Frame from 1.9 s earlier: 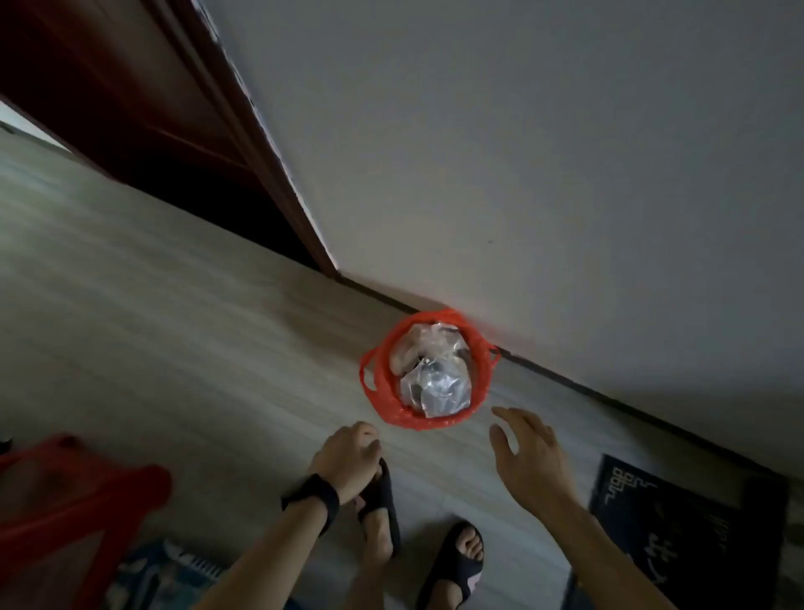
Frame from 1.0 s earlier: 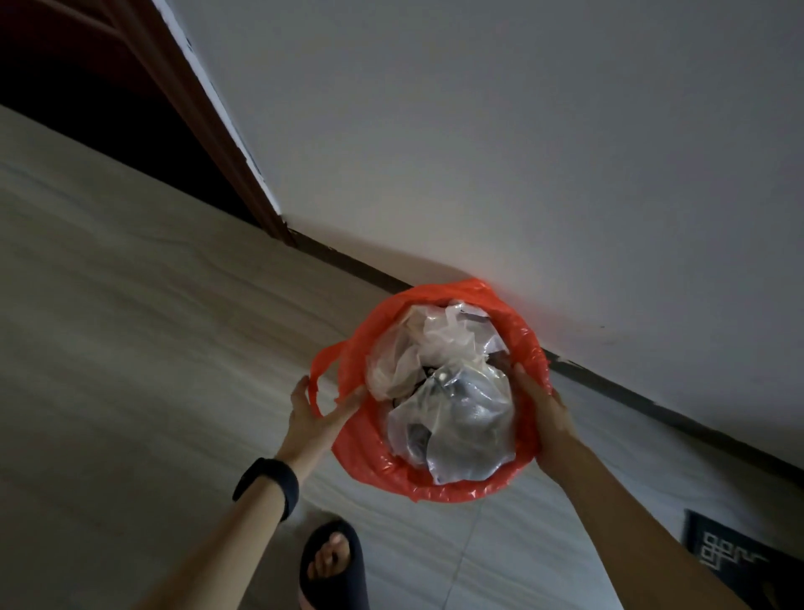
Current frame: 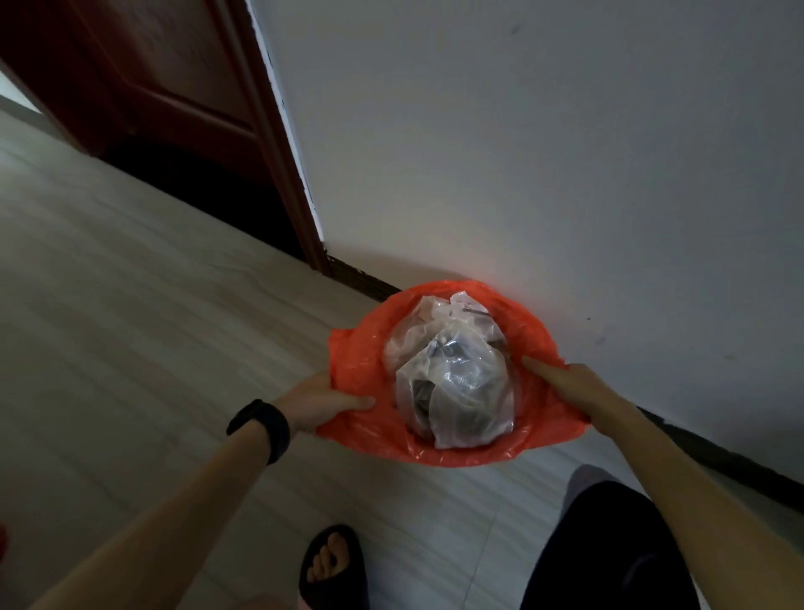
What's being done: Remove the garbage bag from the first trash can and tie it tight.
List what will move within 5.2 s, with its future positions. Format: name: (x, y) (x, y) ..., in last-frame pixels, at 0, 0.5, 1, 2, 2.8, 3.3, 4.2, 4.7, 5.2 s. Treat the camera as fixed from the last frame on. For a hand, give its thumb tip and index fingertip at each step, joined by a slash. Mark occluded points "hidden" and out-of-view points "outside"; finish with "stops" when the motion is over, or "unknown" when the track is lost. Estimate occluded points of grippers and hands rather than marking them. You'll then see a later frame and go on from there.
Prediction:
red plastic garbage bag: (452, 377) (474, 366) (491, 370) (480, 389) (478, 371) (499, 339) (490, 316) (213, 445) (205, 467)
left hand: (382, 406)/(373, 386) (365, 308)/(360, 315) (446, 213)/(439, 240) (386, 284)/(374, 275) (377, 396)/(381, 400) (383, 417)/(383, 414) (354, 308)/(356, 296) (201, 310)/(113, 178) (184, 392)/(191, 410)
right hand: (520, 353)/(536, 379) (564, 294)/(568, 295) (578, 218)/(582, 240) (494, 275)/(490, 281) (591, 208)/(574, 202) (748, 83)/(736, 82) outside outside (184, 318)/(155, 326)

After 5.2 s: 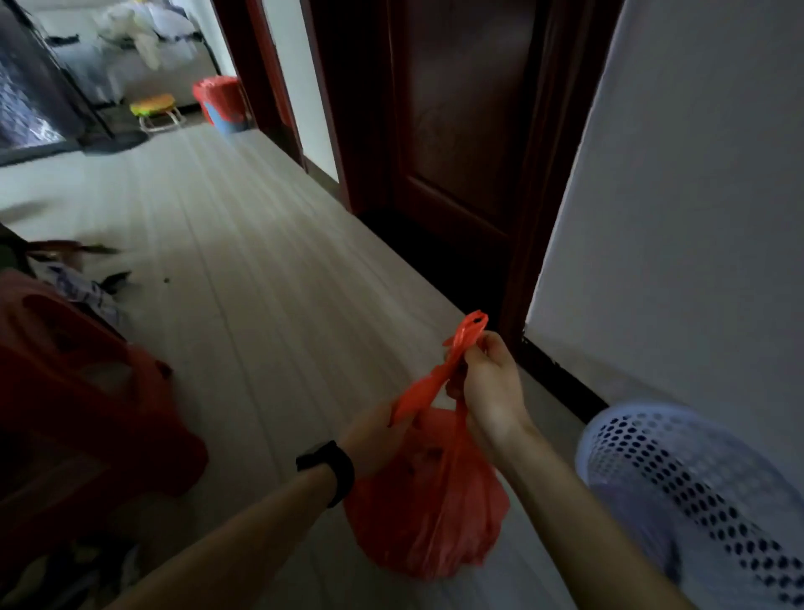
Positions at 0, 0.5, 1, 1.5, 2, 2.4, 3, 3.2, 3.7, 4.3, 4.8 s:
red plastic garbage bag: (427, 484) (409, 489) (411, 474) (394, 468) (409, 477) (414, 503) (412, 508) (413, 499) (414, 500) (412, 502) (408, 508)
left hand: (414, 409)/(414, 427) (445, 423)/(440, 400) (462, 407)/(448, 416) (444, 395)/(418, 402) (398, 422)/(396, 426) (394, 412)/(398, 440) (410, 413)/(410, 443) (417, 418)/(414, 443) (413, 413)/(413, 434) (433, 443)/(435, 432) (439, 467)/(439, 459)
right hand: (466, 346)/(448, 345) (459, 376)/(451, 368) (450, 409)/(482, 377) (430, 430)/(434, 411) (456, 421)/(460, 431) (483, 444)/(469, 445) (469, 438)/(466, 445) (476, 426)/(462, 432) (463, 435)/(459, 448) (436, 456)/(431, 457) (465, 433)/(444, 445)

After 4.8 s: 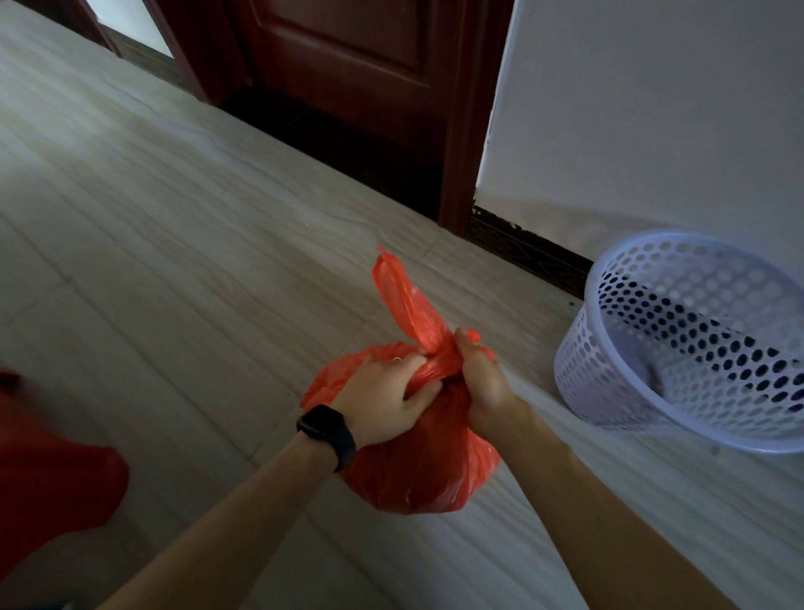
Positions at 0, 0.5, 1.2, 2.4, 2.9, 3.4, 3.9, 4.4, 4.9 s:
red plastic garbage bag: (412, 434) (410, 430) (409, 431) (418, 427) (425, 422) (425, 418) (427, 417) (427, 405) (421, 419)
left hand: (438, 377)/(432, 367) (415, 385)/(425, 390) (431, 328)/(433, 382) (376, 311)/(384, 313) (337, 321)/(360, 311) (311, 334)/(339, 327) (407, 384)/(376, 368) (374, 336)/(397, 345) (363, 374)/(377, 371)
right hand: (452, 328)/(433, 350) (425, 339)/(408, 364) (431, 362)/(443, 364) (472, 344)/(448, 349) (507, 376)/(516, 382) (529, 365)/(497, 373) (468, 421)/(482, 389) (466, 353)/(445, 379) (467, 393)/(454, 417)

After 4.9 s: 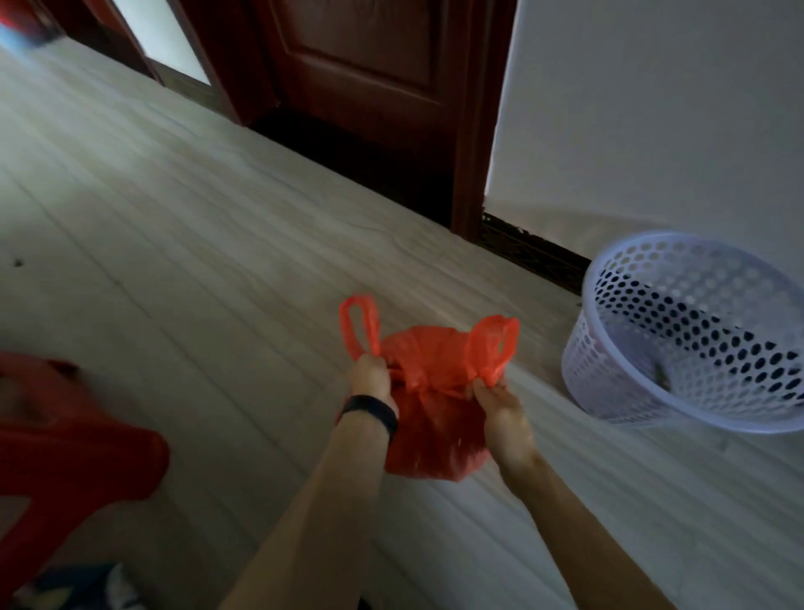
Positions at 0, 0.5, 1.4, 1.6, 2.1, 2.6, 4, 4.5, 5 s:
left hand: (378, 364)/(391, 360) (403, 332)/(415, 332) (446, 345)/(458, 328) (458, 365)/(460, 362) (456, 358)/(455, 358) (455, 354)/(454, 350) (452, 330)/(449, 328) (412, 342)/(414, 340) (405, 369)/(405, 360)
right hand: (472, 378)/(460, 400) (463, 359)/(450, 356) (467, 313)/(451, 338) (477, 323)/(466, 345) (464, 342)/(469, 363) (452, 376)/(463, 361) (471, 335)/(465, 335) (483, 341)/(472, 350) (497, 348)/(493, 359)

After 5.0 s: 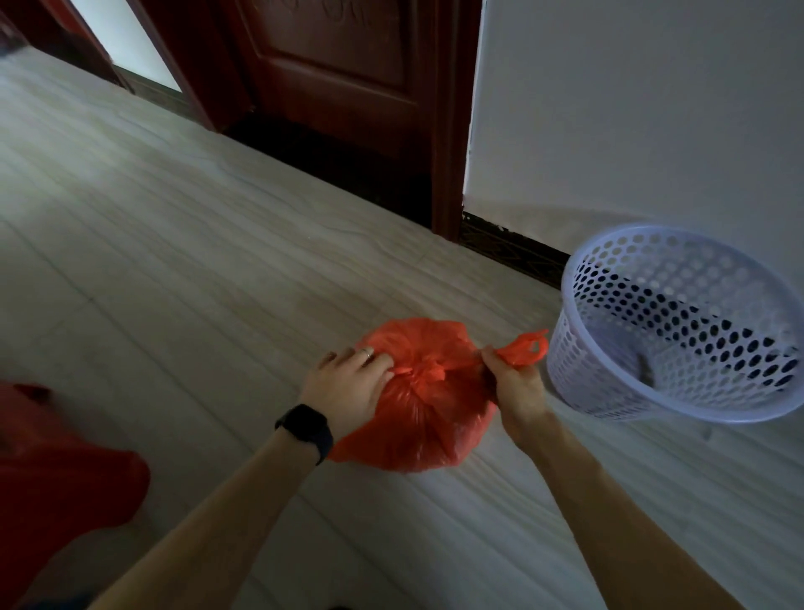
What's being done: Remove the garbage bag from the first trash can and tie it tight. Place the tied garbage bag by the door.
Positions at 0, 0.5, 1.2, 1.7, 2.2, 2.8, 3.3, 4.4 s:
red plastic garbage bag: (415, 396) (422, 396) (414, 390) (410, 382) (396, 332) hidden hidden outside
left hand: (388, 375)/(388, 366) (437, 364)/(432, 362) (417, 367)/(418, 365) (454, 407)/(433, 353) (411, 370)/(423, 345) unknown
right hand: (480, 349)/(476, 360) (475, 315)/(460, 332) (475, 308)/(459, 330) (498, 312)/(477, 303) (466, 309)/(446, 313) unknown

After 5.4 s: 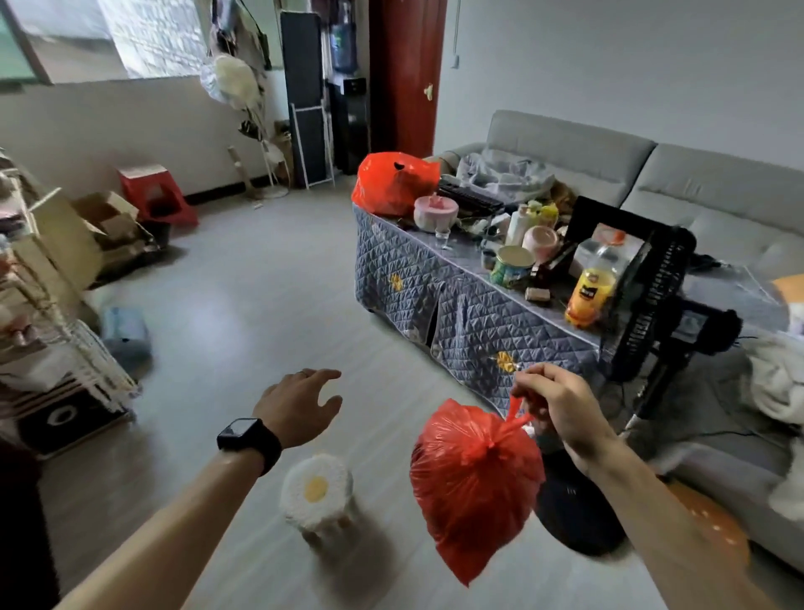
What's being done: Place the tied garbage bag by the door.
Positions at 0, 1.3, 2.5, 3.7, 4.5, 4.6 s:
red plastic garbage bag: (475, 480) (304, 167) (307, 107) (382, 99) (425, 104) (429, 108)
left hand: (341, 393)/(340, 367) (259, 173)/(253, 168) (288, 110)/(288, 109) (377, 97)/(379, 98) (422, 97)/(426, 96) (426, 98)/(430, 97)
right hand: (514, 373)/(514, 390) (305, 134)/(304, 138) (314, 89)/(313, 90) (390, 94)/(388, 94) (432, 101)/(431, 103) (435, 106)/(434, 106)

